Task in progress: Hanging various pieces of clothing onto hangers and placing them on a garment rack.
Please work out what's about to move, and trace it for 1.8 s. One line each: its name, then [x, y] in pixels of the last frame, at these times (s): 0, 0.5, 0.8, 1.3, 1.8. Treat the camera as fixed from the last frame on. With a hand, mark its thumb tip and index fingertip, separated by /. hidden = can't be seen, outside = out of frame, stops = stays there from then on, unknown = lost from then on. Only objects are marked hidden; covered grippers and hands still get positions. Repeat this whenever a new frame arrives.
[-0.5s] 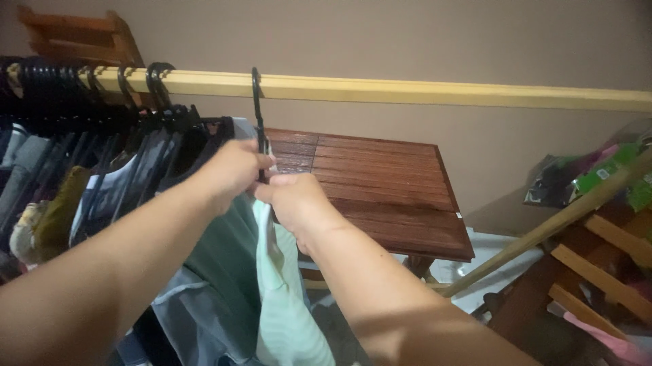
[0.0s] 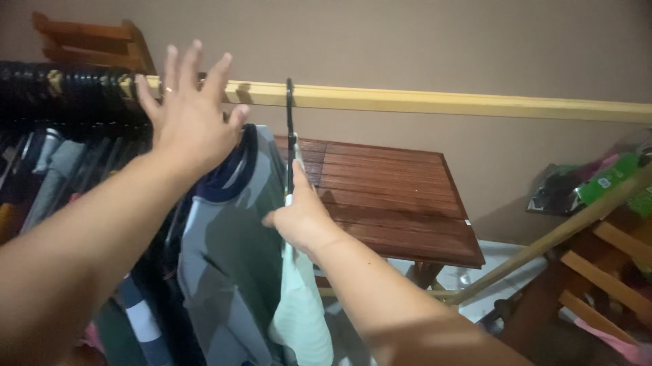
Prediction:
mint green shirt on black hanger: [298, 280] [261, 273] [239, 280] [241, 278] [258, 258]
left hand: [243, 112]/[224, 58] [253, 137]/[240, 73] [235, 146]/[226, 91] [225, 162]/[230, 95] [242, 206]/[247, 169]
right hand: [260, 220]/[298, 162] [219, 215]/[244, 157] [193, 219]/[214, 153] [206, 212]/[236, 158] [293, 213]/[280, 205]

